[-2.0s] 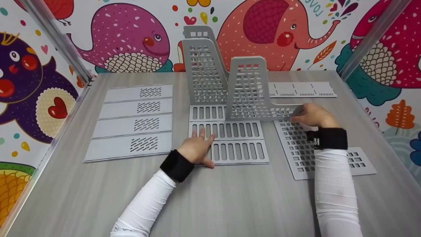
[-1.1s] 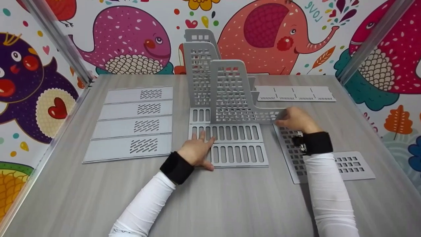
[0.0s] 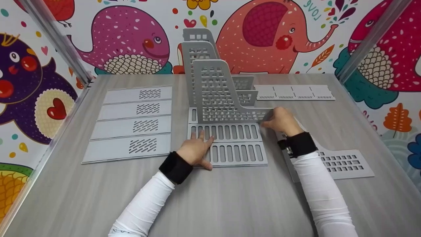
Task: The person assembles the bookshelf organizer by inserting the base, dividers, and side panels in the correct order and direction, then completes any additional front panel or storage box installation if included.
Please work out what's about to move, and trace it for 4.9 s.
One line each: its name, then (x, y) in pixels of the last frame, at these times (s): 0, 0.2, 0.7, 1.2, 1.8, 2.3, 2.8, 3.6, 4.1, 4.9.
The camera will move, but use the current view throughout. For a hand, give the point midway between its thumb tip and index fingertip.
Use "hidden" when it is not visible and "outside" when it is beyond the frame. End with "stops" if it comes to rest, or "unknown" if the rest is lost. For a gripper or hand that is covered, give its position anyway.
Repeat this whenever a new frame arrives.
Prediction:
gray L-shaped lattice divider: (218, 99) (218, 99) (218, 97) (219, 97) (213, 99) (213, 98) (210, 99) (210, 99) (209, 98) (212, 89)
gray L-shaped lattice divider: (326, 160) (326, 160) (326, 160) (326, 160) (326, 160) (326, 160) (326, 160) (326, 160) (326, 160) (301, 154)
right hand: (264, 126) (263, 127) (261, 132) (261, 133) (259, 133) (258, 132) (258, 132) (258, 132) (279, 132) (293, 136)

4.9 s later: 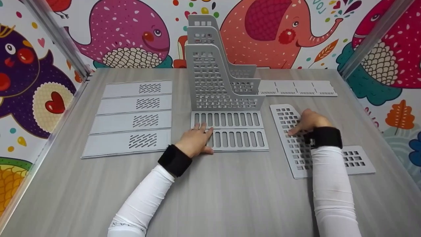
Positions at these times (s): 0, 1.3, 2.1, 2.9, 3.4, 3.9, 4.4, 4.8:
gray slotted organizer base with upright panels: (228, 115) (228, 136) stops
gray L-shaped lattice divider: (212, 84) (204, 58) stops
gray L-shaped lattice divider: (303, 153) (294, 105) (270, 105) (239, 106) (238, 102) (237, 105) (222, 105) (215, 106)
left hand: (213, 143) (213, 143) (213, 144) (211, 143) (207, 140) (192, 118) stops
right hand: (294, 132) (300, 89) (282, 119) (251, 115) (276, 123) (281, 126) (267, 124) (259, 123)

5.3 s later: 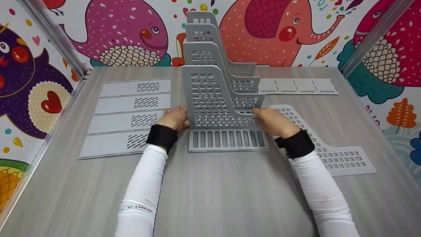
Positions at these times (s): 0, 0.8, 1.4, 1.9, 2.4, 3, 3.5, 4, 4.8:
gray L-shaped lattice divider: (322, 155) (322, 155) (308, 153) (309, 142) (305, 119) (304, 118) (304, 121) (282, 124) (255, 126)
left hand: (190, 119) (192, 132) stops
right hand: (255, 122) (289, 118) (295, 132) (297, 116) (308, 100) (309, 100) (307, 112) (286, 120) (256, 124)

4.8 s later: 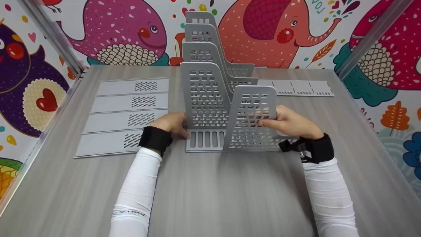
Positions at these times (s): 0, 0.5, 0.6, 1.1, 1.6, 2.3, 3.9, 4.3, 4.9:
gray slotted organizer base with upright panels: (212, 136) (212, 136) (212, 136) (212, 136) (212, 136) (212, 136) (262, 109) (282, 107) (295, 108)
gray L-shaped lattice divider: (201, 55) (201, 55) (201, 55) (201, 55) (201, 55) (201, 55) (212, 91) (231, 101) (260, 118)
gray L-shaped lattice divider: (209, 103) (209, 103) (209, 103) (209, 103) (209, 103) (209, 103) (212, 116) (233, 125) (265, 141)
gray L-shaped lattice divider: (252, 126) (252, 128) (251, 126) (250, 126) (211, 129) (208, 127) (216, 146) (238, 156) (277, 167)
left hand: (188, 134) (189, 133) (188, 134) (188, 134) (189, 134) (189, 133) (185, 118) (172, 119) (171, 117)
right hand: (254, 125) (267, 139) (274, 142) (280, 147) (247, 149) (255, 127) (284, 97) (302, 92) (311, 93)

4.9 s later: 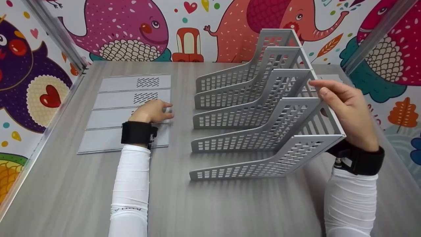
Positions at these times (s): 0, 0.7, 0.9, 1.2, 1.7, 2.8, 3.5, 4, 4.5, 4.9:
gray slotted organizer base with upright panels: (299, 105) (300, 104) (299, 105) (300, 104) (310, 100) (325, 92) (326, 89) (326, 89) (326, 89) (325, 85)
gray L-shaped lattice divider: (263, 115) (263, 114) (263, 114) (263, 113) (272, 110) (288, 100) (288, 96) stops
gray L-shaped lattice divider: (268, 138) (268, 138) (268, 138) (268, 137) (279, 134) (293, 124) (296, 117) stops
gray L-shaped lattice divider: (280, 165) (280, 164) (280, 164) (280, 164) (290, 161) (302, 149) (307, 144) (307, 144) (308, 144) (309, 139)
gray four-section vented back panel: (129, 111) (129, 111) (136, 112) (151, 111) (161, 112) (190, 116) stops
left hand: (173, 113) (161, 130) (164, 131) (175, 128) (187, 128) (211, 134) stops
right hand: (316, 89) (317, 73) (304, 70) (302, 71) (316, 70) (333, 64) unknown

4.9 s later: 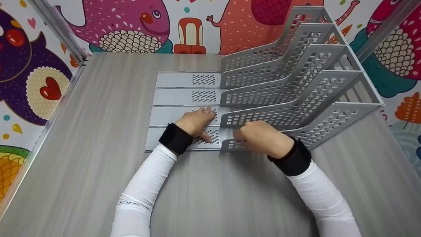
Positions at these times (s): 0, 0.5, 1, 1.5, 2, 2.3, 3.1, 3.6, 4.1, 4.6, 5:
gray L-shaped lattice divider: (302, 113) (302, 113) (302, 113) (302, 113) (302, 113) (308, 108) stops
gray L-shaped lattice divider: (314, 135) (315, 134) (315, 133) (315, 134) (329, 125) stops
right hand: (243, 145) (243, 144) (246, 143) (245, 144) (235, 123) (236, 120) (233, 116) (233, 116) (230, 113) (242, 96) (240, 93)

